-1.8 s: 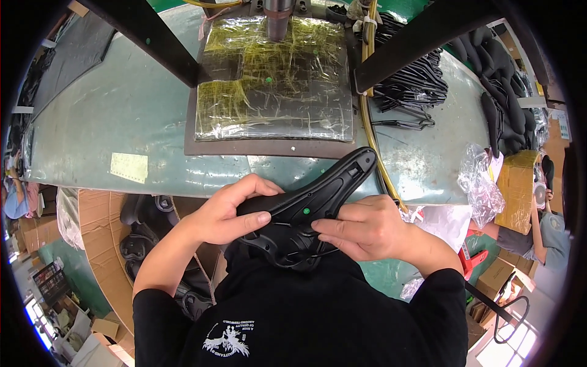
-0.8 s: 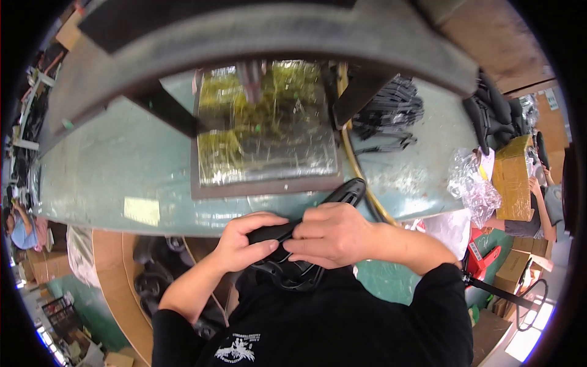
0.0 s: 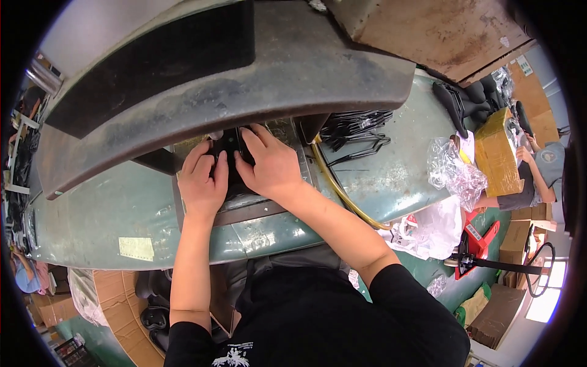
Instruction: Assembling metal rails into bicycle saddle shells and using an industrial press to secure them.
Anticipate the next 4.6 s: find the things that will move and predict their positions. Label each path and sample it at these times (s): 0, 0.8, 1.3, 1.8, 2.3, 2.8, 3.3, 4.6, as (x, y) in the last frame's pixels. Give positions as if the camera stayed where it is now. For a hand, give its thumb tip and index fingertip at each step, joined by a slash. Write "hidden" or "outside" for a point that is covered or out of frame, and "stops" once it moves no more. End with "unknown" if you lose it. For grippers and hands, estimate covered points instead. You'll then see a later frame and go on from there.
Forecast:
black bicycle saddle with green sticker: (231, 165) (286, 225) hidden hidden hidden hidden hidden hidden
black bent metal rail: (230, 151) (289, 188) hidden hidden hidden hidden hidden hidden
black bicycle saddle: hidden hidden hidden hidden (157, 275) (142, 287) (226, 236) (277, 261)
black bent metal rail: (362, 153) (362, 153) (362, 153) (362, 153) (362, 153) (383, 164) (324, 192) (289, 281)
left hand: (219, 155)/(212, 163) (253, 214)/(260, 191) (243, 238)/(248, 214) (159, 312)/(156, 312) (169, 279)/(164, 292) (119, 296)/(122, 300) (264, 231)/(255, 215) (251, 280)/(249, 257)
right hand: (237, 158)/(245, 127) (312, 199)/(313, 164) (419, 66)/(431, 62) (369, 146)/(358, 131) (385, 169)/(376, 140) (398, 187)/(395, 159) (340, 220)/(337, 175) (304, 271)/(292, 264)

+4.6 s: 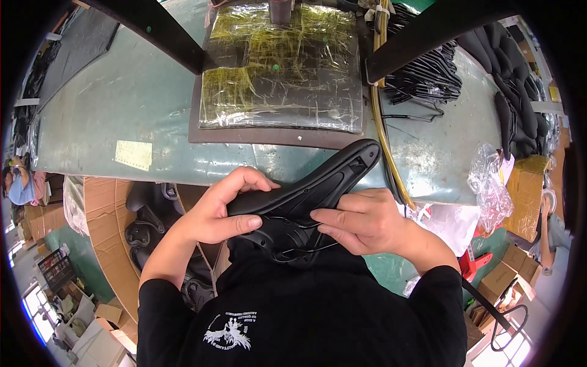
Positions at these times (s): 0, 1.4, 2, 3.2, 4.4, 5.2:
black bicycle saddle: (298, 204) (275, 112) (277, 55) (468, 117) hidden hidden
black bent metal rail: (307, 234) (284, 92) (289, 25) hidden hidden hidden
black bicycle saddle: hidden hidden hidden hidden (151, 208) (132, 179)
black bent metal rail: (415, 114) (415, 114) (415, 114) (415, 114) (414, 126) (430, 127)
left hand: (260, 219)/(266, 190) (241, 118)/(244, 101) (259, 59)/(248, 66) (271, 196)/(301, 135) (172, 213)/(162, 230) (174, 185)/(179, 170)
right hand: (324, 226)/(316, 213) (282, 142)/(308, 93) (289, 53)/(304, 23) (426, 135)/(441, 123) (420, 138)/(419, 128) (425, 146)/(435, 125)

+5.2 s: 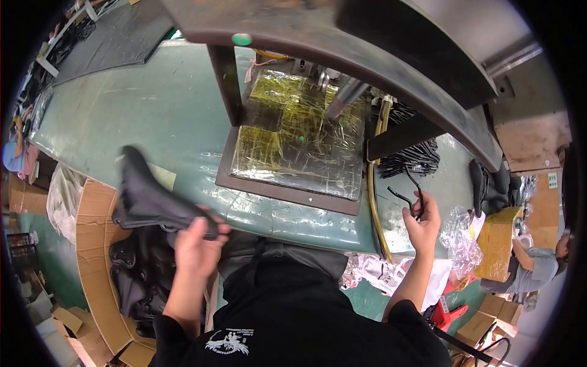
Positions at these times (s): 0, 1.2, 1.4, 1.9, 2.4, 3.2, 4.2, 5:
black bicycle saddle: (156, 202) (312, 241) (312, 247) (310, 253) (310, 256) (304, 161) (307, 155) (496, 155)
black bent metal rail: (410, 195) (325, 254) (319, 265) (317, 273) (316, 274) (320, 151) (313, 131) hidden
left hand: (198, 219)/(202, 207) (288, 243)/(293, 218) (286, 248)/(296, 226) (288, 259)/(303, 236) (289, 260)/(304, 241) (279, 156)/(274, 147) (276, 145)/(274, 123) (262, 247)/(275, 229)
right hand: (405, 211)/(414, 194) (333, 254)/(331, 244) (328, 264)/(325, 255) (315, 273)/(313, 263) (318, 278)/(315, 268) (317, 178)/(332, 157) (334, 171)/(347, 140) (487, 151)/(484, 150)

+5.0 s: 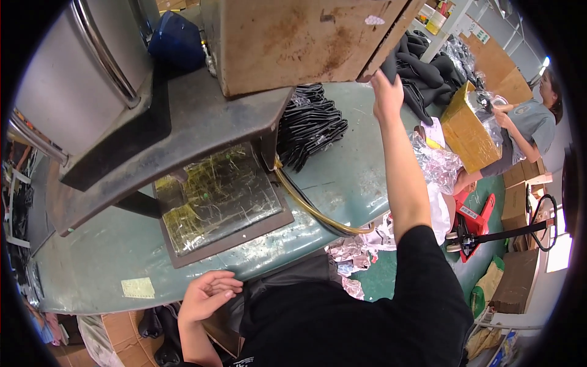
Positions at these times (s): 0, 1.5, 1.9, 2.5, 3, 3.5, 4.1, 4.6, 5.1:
bundle of black metal rails: (310, 131) (310, 131) (306, 146) (324, 161) (320, 167) (324, 169) stops
black bicycle saddle: hidden hidden hidden hidden hidden (158, 360) (219, 253) (254, 265) (260, 271)
black bent metal rail: hidden hidden hidden hidden hidden hidden hidden (327, 220) (280, 281)
left hand: (231, 296)/(232, 276) (253, 355)/(241, 348) (232, 359)/(219, 357) outside outside outside/(132, 364) (191, 278)/(192, 248) (230, 273)/(236, 259) (232, 293)/(239, 261)
right hand: (377, 67)/(377, 68) (326, 147)/(309, 112) (325, 143)/(309, 109) (346, 166)/(332, 133) (348, 165)/(324, 136) (361, 170)/(350, 147) (352, 153)/(343, 147) (334, 217)/(325, 186) (289, 268)/(283, 262)

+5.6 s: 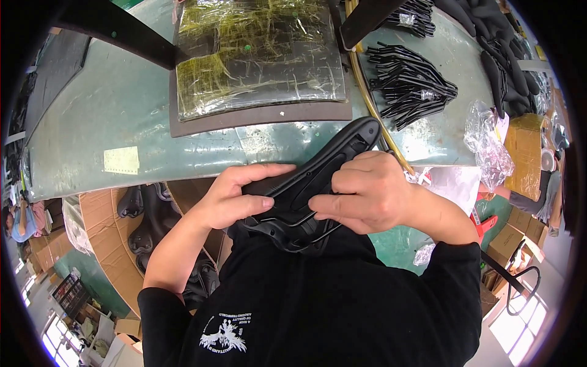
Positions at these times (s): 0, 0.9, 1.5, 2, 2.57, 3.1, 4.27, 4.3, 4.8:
black bicycle saddle: (307, 191) (253, 81) (251, 45) (254, 73) (470, 44) hidden hidden hidden hidden
black bent metal rail: (312, 225) (257, 64) (254, 29) (247, 43) hidden hidden hidden hidden hidden
left hand: (271, 203)/(291, 167) (221, 86)/(229, 78) (238, 51)/(228, 51) (214, 81)/(215, 54) (203, 148)/(217, 127) (170, 238)/(166, 240) (187, 248)/(182, 262) (187, 248)/(184, 263) (166, 237)/(166, 247)
right hand: (325, 214)/(321, 205) (273, 96)/(288, 50) (256, 48)/(287, 10) (309, 91)/(302, 34) (446, 63)/(458, 60) (434, 54)/(429, 40) (427, 91)/(409, 57) (428, 91)/(410, 57) (421, 119)/(414, 72)

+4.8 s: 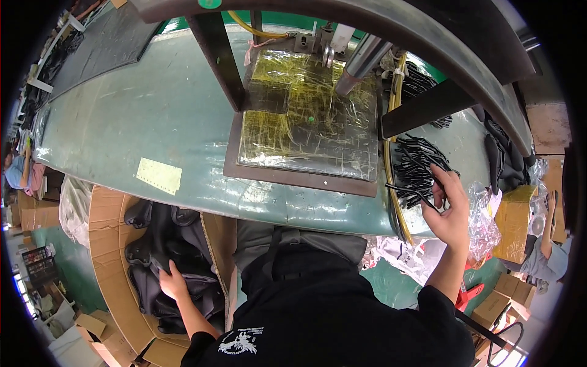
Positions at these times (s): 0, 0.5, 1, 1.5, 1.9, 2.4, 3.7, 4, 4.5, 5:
black bicycle saddle: (156, 248) (290, 199) (303, 226) (331, 233) (334, 235) (338, 235) (323, 147) (314, 118) (316, 123) (394, 212)
black bent metal rail: (417, 188) (411, 193) (346, 241) (344, 252) (344, 259) (346, 267) (329, 133) (321, 102) (326, 105) hidden
left hand: (169, 260)/(165, 269) (243, 222)/(257, 211) (276, 225)/(269, 200) (297, 244)/(295, 216) (297, 247)/(295, 222) (302, 247)/(298, 222) (299, 151)/(290, 136) (305, 112)/(294, 116) (295, 125)/(284, 99) (344, 175)/(356, 165)
right hand: (428, 204)/(431, 169) (406, 218)/(424, 179) (353, 258)/(352, 222) (356, 245)/(355, 234) (356, 256)/(355, 245) (359, 270)/(356, 259) (335, 161)/(352, 131) (327, 120)/(340, 96) (326, 130)/(353, 105) (383, 188)/(403, 169)

